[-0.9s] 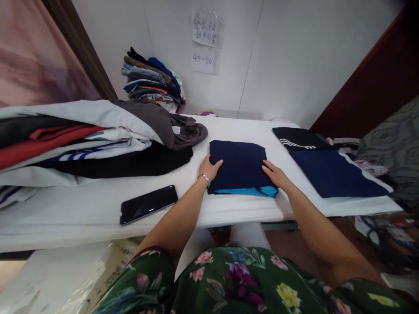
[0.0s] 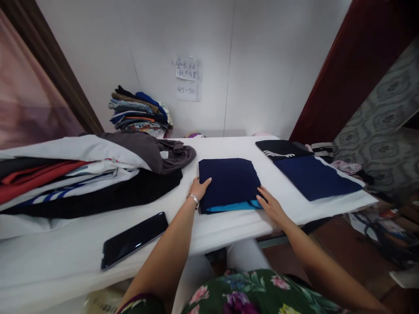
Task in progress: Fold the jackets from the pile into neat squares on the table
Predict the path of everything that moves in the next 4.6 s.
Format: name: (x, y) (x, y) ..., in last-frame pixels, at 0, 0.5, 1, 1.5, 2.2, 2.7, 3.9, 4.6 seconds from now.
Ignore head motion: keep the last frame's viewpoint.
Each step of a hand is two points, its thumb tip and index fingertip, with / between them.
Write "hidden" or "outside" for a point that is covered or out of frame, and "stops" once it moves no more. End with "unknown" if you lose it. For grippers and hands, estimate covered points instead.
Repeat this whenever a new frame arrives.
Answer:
left hand: (211, 179)/(202, 176) (205, 181)/(201, 179) (206, 183)/(200, 179) (207, 184)/(200, 180) (215, 165)/(211, 165) (212, 165)/(207, 166) unknown
right hand: (257, 197)/(255, 188) (245, 179)/(244, 172) (231, 169)/(235, 165) (218, 164)/(219, 157) (217, 167)/(218, 164) (229, 164)/(232, 162) (240, 177)/(241, 171) (232, 196)/(232, 183)

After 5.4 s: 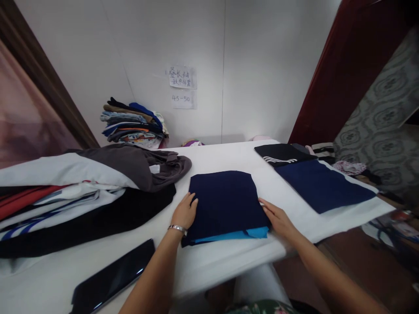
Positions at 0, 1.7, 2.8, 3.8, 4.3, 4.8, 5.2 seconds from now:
left hand: (195, 200)/(195, 194) (208, 186)/(202, 189) unknown
right hand: (263, 208)/(257, 197) (248, 183)/(247, 185) (258, 178)/(254, 178) (238, 193)/(237, 176) unknown

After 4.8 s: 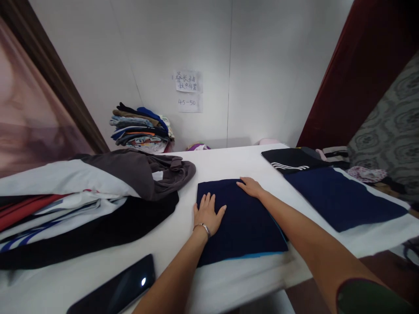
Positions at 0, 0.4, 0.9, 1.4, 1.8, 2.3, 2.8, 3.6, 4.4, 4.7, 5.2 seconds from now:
navy jacket with bright blue trim: (238, 219) (238, 219) (238, 219) (236, 218) (233, 220) (234, 219) (233, 218) (236, 219) (235, 166) (234, 200) (236, 200)
right hand: (237, 182)/(239, 178) (238, 181)/(240, 178) (266, 200)/(267, 194) (271, 215)/(273, 204) (268, 220)/(266, 200) (271, 212)/(269, 195) (259, 189)/(261, 185) (257, 192)/(254, 196) (261, 168)/(258, 167) (266, 203)/(260, 200) (250, 170)/(248, 165)

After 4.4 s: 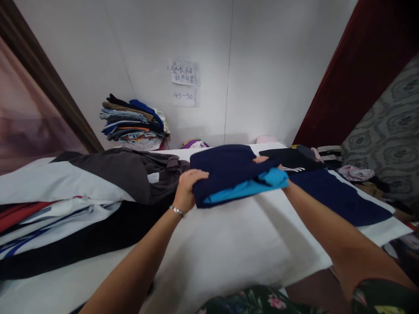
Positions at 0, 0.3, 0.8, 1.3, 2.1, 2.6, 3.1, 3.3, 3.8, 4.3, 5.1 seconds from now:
navy jacket with bright blue trim: (234, 174) (232, 206) (235, 206) (234, 209) (226, 209) (227, 207) (232, 200) (240, 199) (317, 178) (334, 190) (328, 192)
left hand: (203, 185)/(207, 179) (204, 221)/(214, 215) (214, 186)/(214, 182) (214, 184)/(206, 180) (212, 182)/(206, 179) (206, 182)/(198, 181) (207, 191)/(211, 197) (216, 188)/(219, 191) (287, 168)/(280, 165) (306, 189)/(301, 193) (294, 206)/(290, 208)
right hand: (259, 173)/(256, 172) (262, 206)/(257, 203) (249, 173)/(246, 168) (235, 181)/(237, 174) (246, 194)/(249, 186) (264, 206)/(264, 198) (270, 211)/(267, 204) (284, 203)/(281, 195) (372, 182)/(369, 172) (373, 198)/(379, 195) (305, 185)/(305, 178)

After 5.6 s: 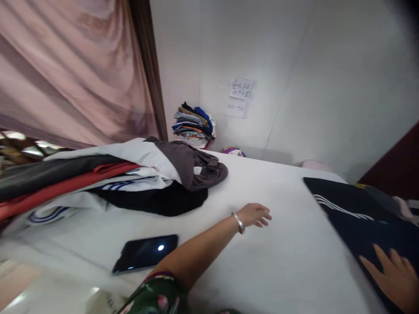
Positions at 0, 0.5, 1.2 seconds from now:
left hand: (269, 213)/(269, 213) (181, 179)/(188, 172) (182, 172)/(184, 170)

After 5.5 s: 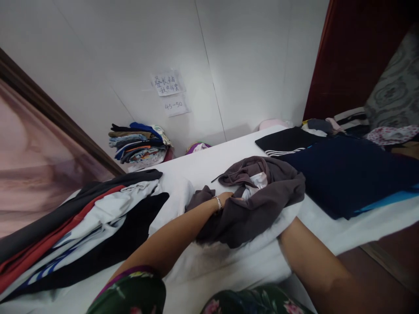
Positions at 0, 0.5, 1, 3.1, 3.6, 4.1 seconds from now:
white and gray zip hoodie: (239, 209) (229, 208) (234, 223) hidden (201, 173) (211, 219)
left hand: (239, 200)/(235, 203) (223, 186)/(227, 188) (229, 198)/(235, 209) unknown

